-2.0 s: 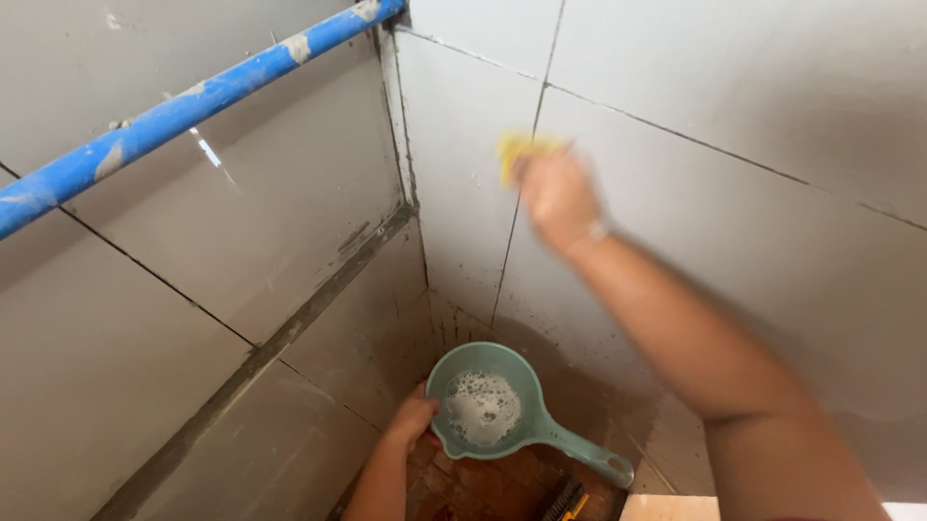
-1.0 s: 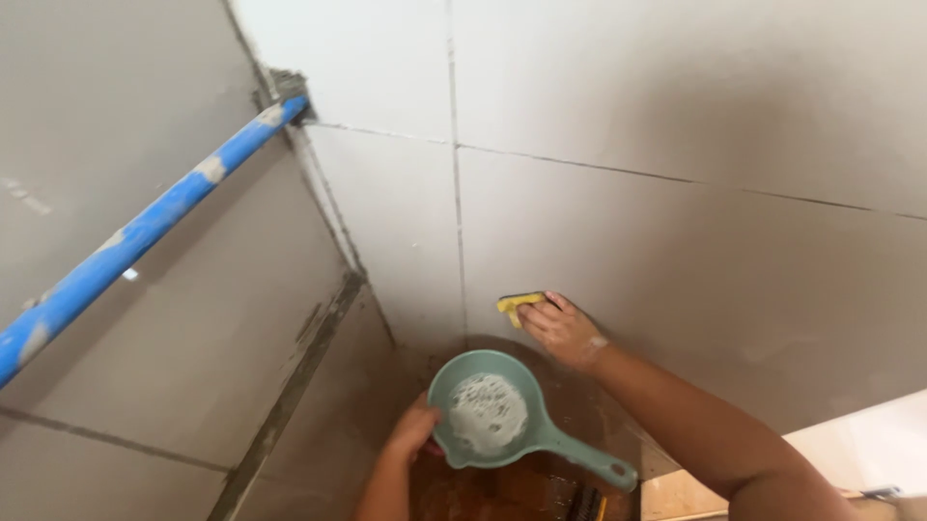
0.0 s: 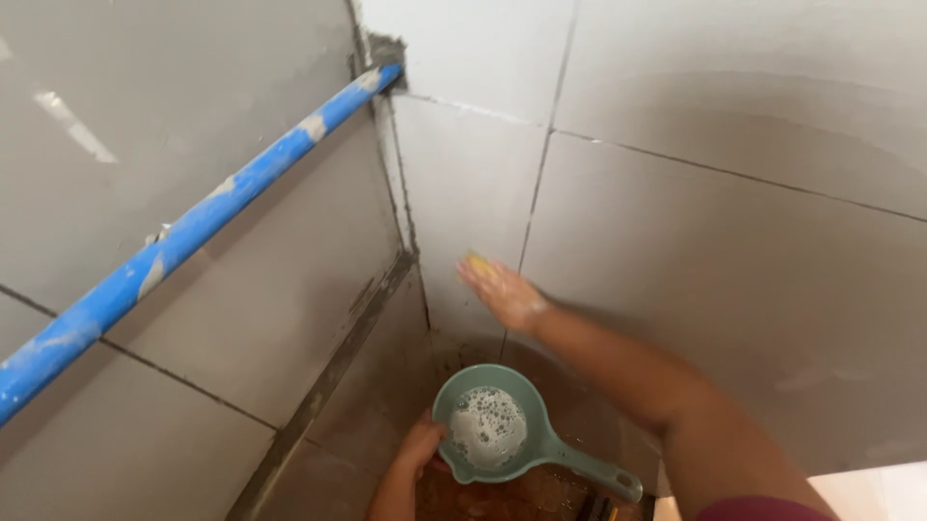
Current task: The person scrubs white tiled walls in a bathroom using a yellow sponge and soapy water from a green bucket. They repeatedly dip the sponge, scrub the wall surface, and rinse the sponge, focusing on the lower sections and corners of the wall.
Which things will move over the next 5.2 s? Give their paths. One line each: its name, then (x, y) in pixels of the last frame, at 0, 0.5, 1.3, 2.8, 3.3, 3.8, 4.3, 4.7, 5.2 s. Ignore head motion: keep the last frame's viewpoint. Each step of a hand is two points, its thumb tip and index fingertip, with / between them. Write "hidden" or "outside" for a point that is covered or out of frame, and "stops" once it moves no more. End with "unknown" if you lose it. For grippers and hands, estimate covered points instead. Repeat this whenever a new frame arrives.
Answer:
yellow sponge with green scouring side: (479, 268) (485, 182) (486, 331) (624, 226) (727, 222) (728, 324) (746, 362) (904, 296) (830, 363)
green plastic water dipper: (492, 423) (476, 436) (467, 437) (559, 414) (600, 414) (624, 434) (655, 448) (667, 454) (655, 462)
left hand: (443, 429)/(444, 412) (431, 447)/(430, 438) (421, 450)/(419, 438) (517, 426)/(515, 406) (556, 420)/(552, 401) (579, 433)/(575, 420) (610, 441)/(603, 425) (623, 447)/(617, 426) (611, 454)/(601, 433)
right hand: (489, 286)/(461, 262) (500, 222)/(462, 186) (499, 356)/(484, 334) (638, 269)/(625, 246) (730, 271)/(726, 239) (764, 344)/(745, 315) (753, 391)/(737, 358) (863, 355)/(885, 314) (851, 390)/(833, 362)

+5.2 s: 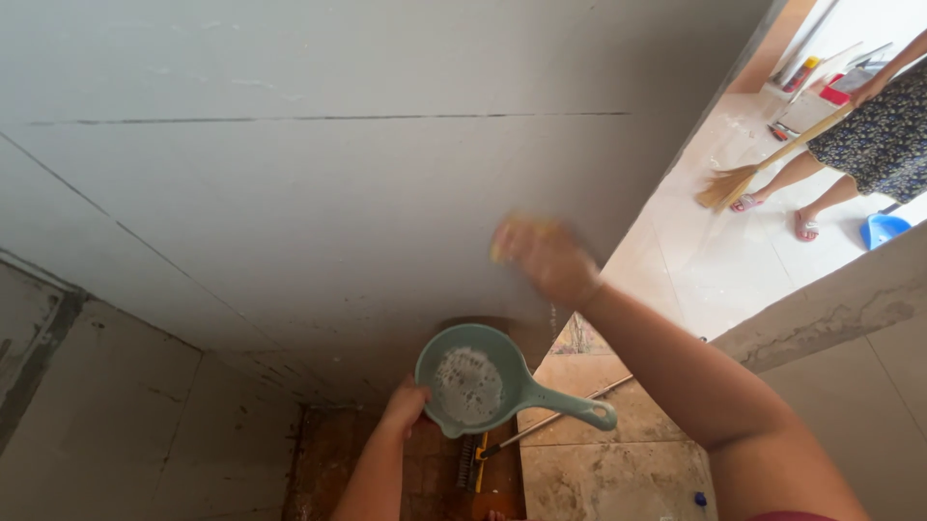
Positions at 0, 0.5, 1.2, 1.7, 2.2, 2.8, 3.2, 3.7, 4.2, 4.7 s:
yellow sponge with green scouring side: (521, 237) (523, 302) (545, 300) (543, 252) (485, 291) (449, 278) (449, 278) (446, 282) (474, 351) (448, 370)
green plastic water dipper: (472, 378) (464, 382) (477, 382) (470, 384) (467, 387) (455, 347) (452, 342) (461, 346) (463, 347) (447, 371)
left hand: (429, 391)/(424, 375) (422, 397)/(419, 381) (433, 394)/(433, 379) (426, 397)/(423, 377) (421, 402)/(418, 383) (405, 354)/(409, 344) (406, 354)/(404, 336) (444, 297)/(410, 274) (458, 342)/(452, 324) (457, 398)/(453, 368)
right hand: (530, 254)/(509, 238) (532, 317)/(500, 303) (543, 307)/(549, 301) (551, 263)/(554, 258) (480, 320)/(477, 293) (461, 315)/(455, 301) (519, 377)/(516, 358) (525, 369)/(513, 350) (529, 370)/(520, 356) (519, 383)/(503, 368)

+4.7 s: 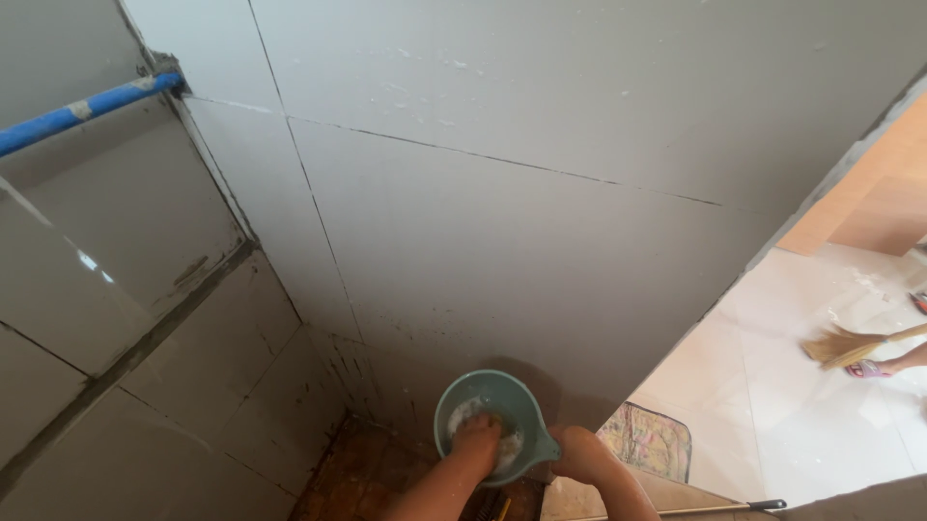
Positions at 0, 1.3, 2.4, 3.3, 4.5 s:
yellow sponge with green scouring side: (490, 428) (481, 441) (367, 289) (319, 240) (297, 301)
green plastic water dipper: (490, 426) (492, 468) (477, 425) (471, 424) (461, 442)
left hand: (490, 458)/(494, 428) (484, 455)/(483, 434) (366, 297)/(353, 289) (346, 244)/(313, 233) (310, 295)/(284, 296)
right hand: (556, 464)/(545, 444) (564, 486)/(553, 468) (546, 454)/(535, 433) (530, 453)/(520, 432) (515, 461)/(509, 446)

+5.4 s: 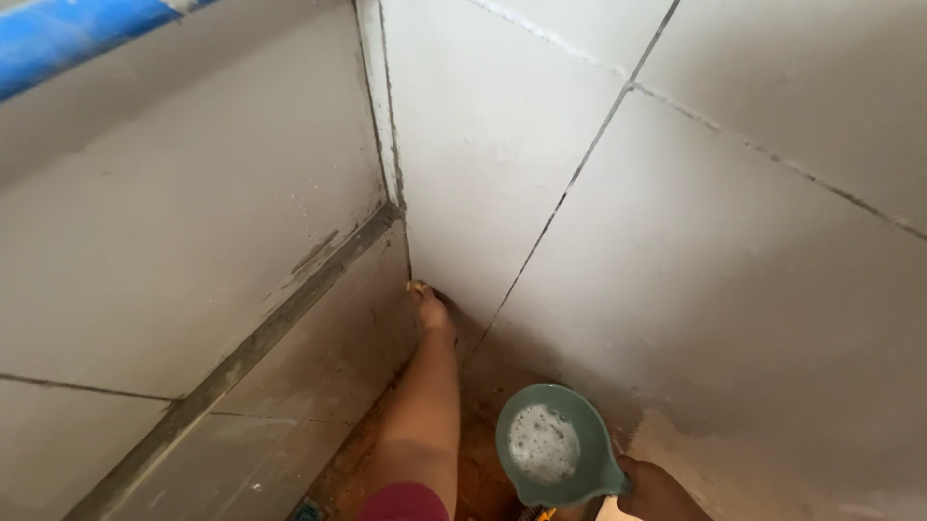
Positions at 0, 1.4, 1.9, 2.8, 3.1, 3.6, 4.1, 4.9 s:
yellow sponge with green scouring side: (417, 288) (469, 287) (456, 282) (486, 317) (477, 332) (459, 324) (464, 327) (484, 323)
green plastic water dipper: (555, 444) (564, 455) (564, 458) (566, 463) (566, 467) (561, 455) (563, 455) (586, 478)
left hand: (426, 285)/(415, 283) (481, 291)/(460, 277) (469, 288)/(450, 272) (482, 322)/(485, 323) (462, 317)/(466, 318) (450, 311)/(455, 314) (464, 315)/(457, 319) (497, 319)/(492, 314)
right hand: (625, 495)/(602, 465) (634, 518)/(624, 487) outside/(627, 493) outside/(628, 505) outside/(626, 507) outside/(625, 501) (632, 518)/(627, 498) outside

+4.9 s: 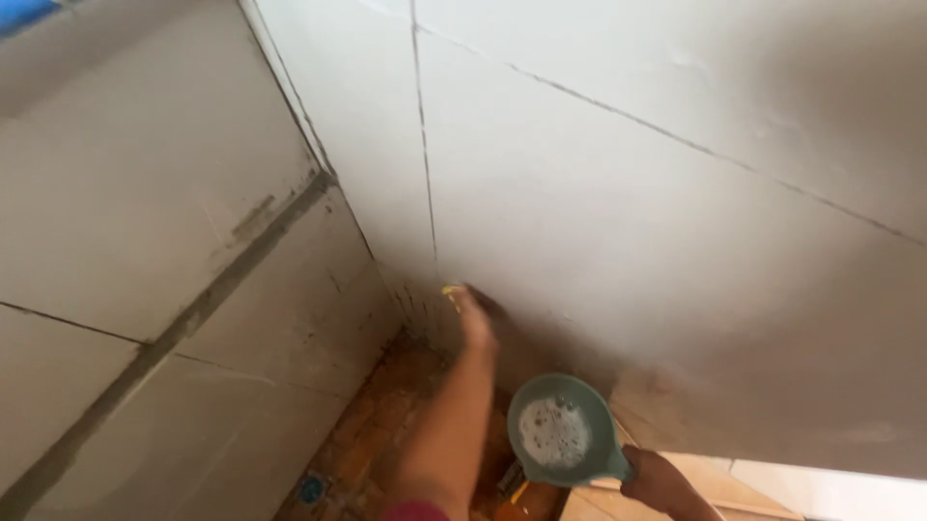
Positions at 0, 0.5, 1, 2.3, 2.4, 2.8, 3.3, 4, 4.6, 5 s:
yellow sponge with green scouring side: (453, 295) (498, 316) (487, 304) (545, 312) (586, 295) (548, 305) (593, 309) (575, 308) (683, 286) (594, 305)
green plastic water dipper: (561, 430) (576, 428) (574, 431) (642, 446) (651, 448) (672, 472) (671, 463) (677, 459) (684, 459) (688, 472)
left hand: (463, 289)/(463, 286) (490, 302)/(498, 301) (499, 304)/(488, 301) (576, 307)/(543, 304) (635, 312)/(590, 298) (573, 304)/(553, 296) (615, 317)/(589, 306) (600, 306)/(585, 297) (742, 329)/(709, 295) (633, 299)/(583, 291)
right hand: (625, 489)/(623, 468) (644, 483)/(642, 461) (642, 487)/(637, 463) (726, 495)/(708, 472) (734, 494)/(713, 468) (769, 509)/(746, 485) (766, 506)/(743, 483) (777, 502)/(754, 479) (774, 497)/(752, 475) outside/(762, 492)

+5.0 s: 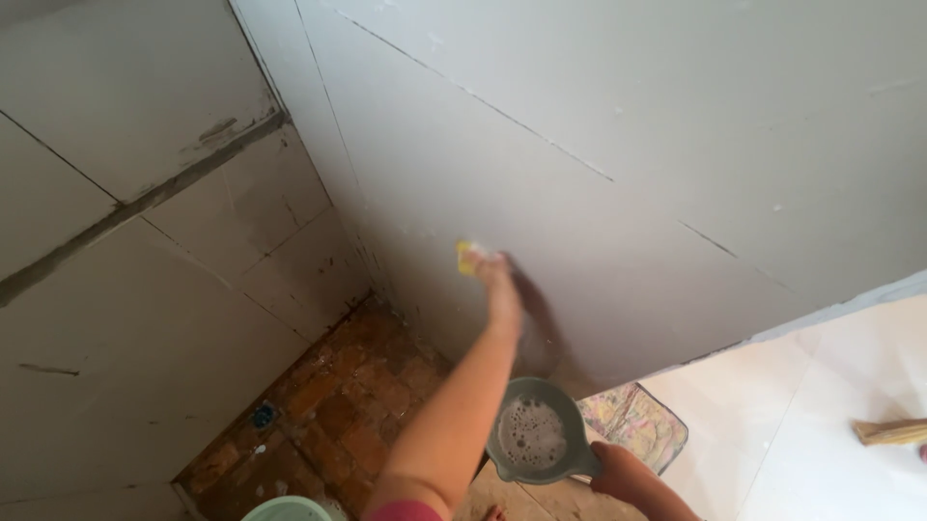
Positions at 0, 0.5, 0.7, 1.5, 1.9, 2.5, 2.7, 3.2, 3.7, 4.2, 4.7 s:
yellow sponge with green scouring side: (471, 258) (550, 221) (505, 266) (449, 297) (383, 248) (396, 263) (385, 248) (392, 253) (409, 234) (477, 315) (500, 335)
green plastic water dipper: (535, 430) (551, 434) (555, 437) (491, 401) (472, 391) (431, 335) (412, 288) (437, 333) (465, 366) (534, 423) (551, 462)
left hand: (496, 255)/(471, 249) (609, 286)/(581, 241) (551, 290)/(516, 264) (444, 280)/(465, 278) (380, 236)/(384, 250) (396, 248)/(408, 257) (391, 238)/(403, 243) (402, 235)/(394, 240) (445, 243)/(422, 234) (495, 306)/(485, 302) (506, 327)/(517, 325)
right hand: (597, 483)/(591, 460) (612, 485)/(605, 463) (613, 486)/(606, 466) (538, 449)/(534, 434) (514, 440)/(516, 427) (479, 347)/(485, 346) (469, 320)/(474, 317) (491, 380)/(488, 366) (512, 412)/(512, 395) (600, 468)/(590, 447) (622, 488)/(610, 472)

